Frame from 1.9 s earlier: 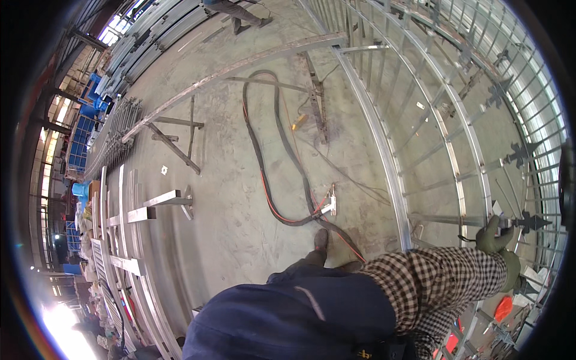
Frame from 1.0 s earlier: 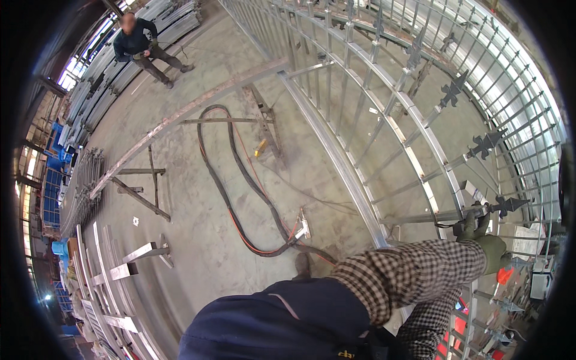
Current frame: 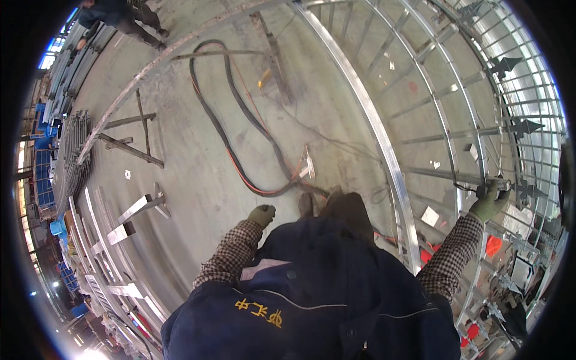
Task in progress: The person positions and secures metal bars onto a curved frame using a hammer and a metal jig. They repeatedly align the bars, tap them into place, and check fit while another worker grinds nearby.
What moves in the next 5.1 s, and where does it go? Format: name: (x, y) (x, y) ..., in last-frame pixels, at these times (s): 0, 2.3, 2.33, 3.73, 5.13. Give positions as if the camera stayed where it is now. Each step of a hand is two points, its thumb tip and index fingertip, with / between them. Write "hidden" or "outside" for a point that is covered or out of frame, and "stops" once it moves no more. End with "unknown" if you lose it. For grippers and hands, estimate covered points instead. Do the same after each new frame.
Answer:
steel fence panel with spear finials: (383, 36) (352, 32) (352, 33) (348, 35) (345, 25)
left hand: (274, 209)/(273, 212) (353, 71)/(340, 75) (352, 70)/(339, 75) (324, 46)/(320, 59) (324, 48)/(316, 62)
right hand: (496, 178)/(505, 181) (499, 220)/(496, 221) (499, 220)/(496, 220) (496, 229)/(491, 229) (494, 213)/(488, 222)

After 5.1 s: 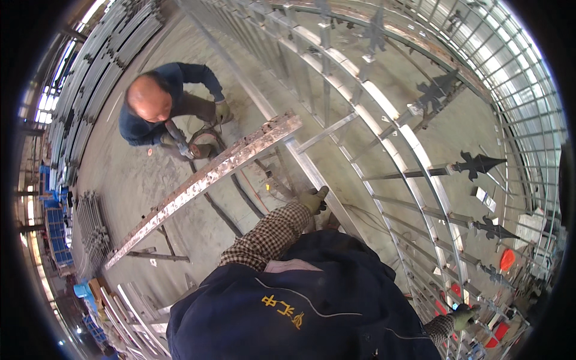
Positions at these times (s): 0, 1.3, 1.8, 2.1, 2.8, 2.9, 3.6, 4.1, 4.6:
steel fence panel with spear finials: (347, 144) (345, 138) (342, 148) (347, 150) (348, 148) (344, 143) (356, 142) (357, 147) (385, 161)
tape measure with wrist strap: hidden hidden hidden hidden hidden hidden (449, 327) (449, 325) (419, 298)
left hand: (328, 187)/(322, 195) (324, 188)/(316, 200) (327, 192)/(322, 202) (323, 188)/(319, 198) (321, 199)/(312, 204) (318, 182)/(307, 185) (369, 53)/(370, 52) (371, 52)/(372, 45) (362, 41)/(366, 41)
right hand: (478, 308)/(473, 311) (471, 314)/(471, 312) (474, 294)/(473, 294) (473, 317)/(472, 316) (467, 324)/(464, 325) (465, 321)/(461, 324) (460, 324)/(458, 325) (460, 322)/(456, 321) (431, 306)/(430, 296)

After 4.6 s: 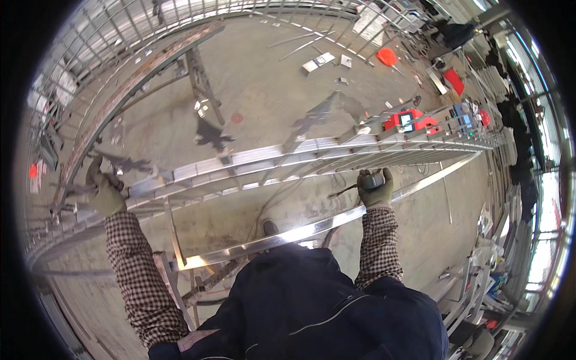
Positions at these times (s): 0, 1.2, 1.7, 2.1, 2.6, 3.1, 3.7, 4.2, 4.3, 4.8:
steel fence panel with spear finials: (212, 184) (219, 203) (227, 197) (235, 192) (236, 191) (235, 192) stops
tape measure with wrist strap: (373, 180) (384, 91) (386, 83) (402, 80) (395, 84) (361, 95) (363, 96) (365, 96) stops
left hand: (96, 167)/(99, 158) (101, 155)/(104, 153) (98, 156)/(106, 159) (93, 156)/(99, 154) (89, 155)/(100, 155) stops
right hand: (388, 168)/(377, 167) (425, 78)/(403, 79) (412, 70)/(398, 72) (405, 65)/(395, 68) (397, 73)/(391, 75) (388, 83)/(370, 81) (392, 85)/(372, 84) (394, 85)/(373, 81) stops

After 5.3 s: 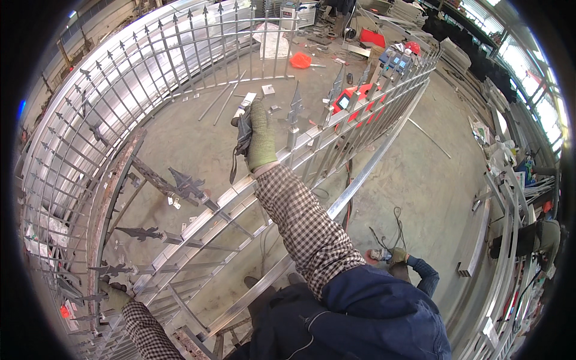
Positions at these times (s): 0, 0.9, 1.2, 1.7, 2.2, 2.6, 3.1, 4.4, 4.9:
steel fence panel with spear finials: (198, 261) (176, 276) (169, 279) (171, 278) (176, 285) (180, 288) (181, 288) (167, 293) (165, 308)
tape measure with wrist strap: (244, 126) (259, 112) (265, 109) (277, 96) (279, 89) (281, 90) (280, 89) (285, 102) hidden
left hand: (98, 279)/(109, 279) (99, 277)/(108, 273) (100, 276)/(108, 273) (99, 276)/(108, 272) (100, 272)/(109, 269) (99, 269)/(109, 267) (99, 268)/(109, 266) (107, 270)/(114, 270) (120, 261)/(123, 263)
right hand: (257, 104)/(245, 111) (272, 90)/(256, 99) (276, 89)/(256, 101) (292, 80)/(266, 90) (285, 79)/(269, 78) (287, 79)/(273, 72) (291, 75)/(274, 70) (292, 91)/(278, 95) unknown

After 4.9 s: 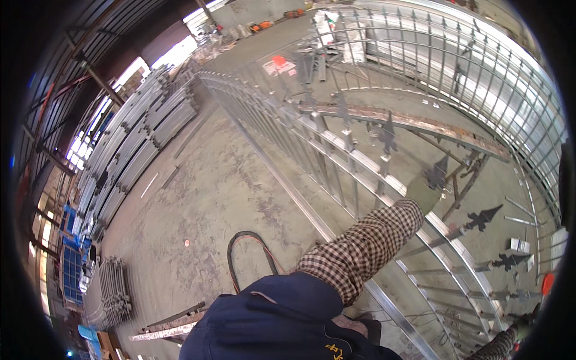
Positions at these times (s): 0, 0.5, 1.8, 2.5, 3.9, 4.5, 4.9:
steel fence panel with spear finials: (392, 229) (395, 230) (449, 265) (456, 271) (437, 249) (432, 246) (430, 246)
left hand: (440, 182)/(432, 180) (439, 186)/(434, 181) (423, 163)/(423, 174) (429, 163)/(426, 173) (432, 168)/(430, 179) stops

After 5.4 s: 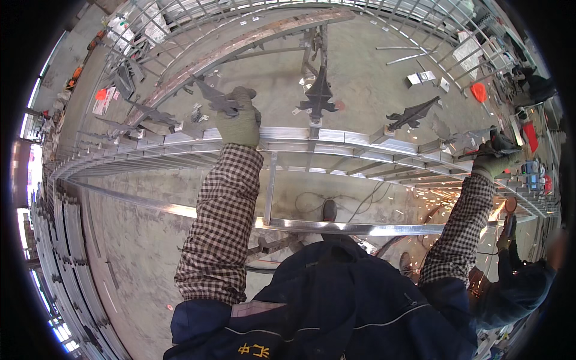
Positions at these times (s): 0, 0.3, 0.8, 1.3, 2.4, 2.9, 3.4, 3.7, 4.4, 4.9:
steel fence panel with spear finials: (301, 159) (302, 160) (301, 161) (301, 161) (300, 162) (345, 167) (352, 170) (351, 168) (314, 170) (360, 177)
left hand: (240, 85)/(251, 95) (239, 84)/(251, 95) (241, 87)/(252, 96) (241, 87)/(251, 97) (240, 91)/(250, 100) (230, 92)/(241, 98) (228, 90)/(240, 97) (229, 92)/(239, 97) (237, 89)/(250, 100) (222, 87)/(230, 97)

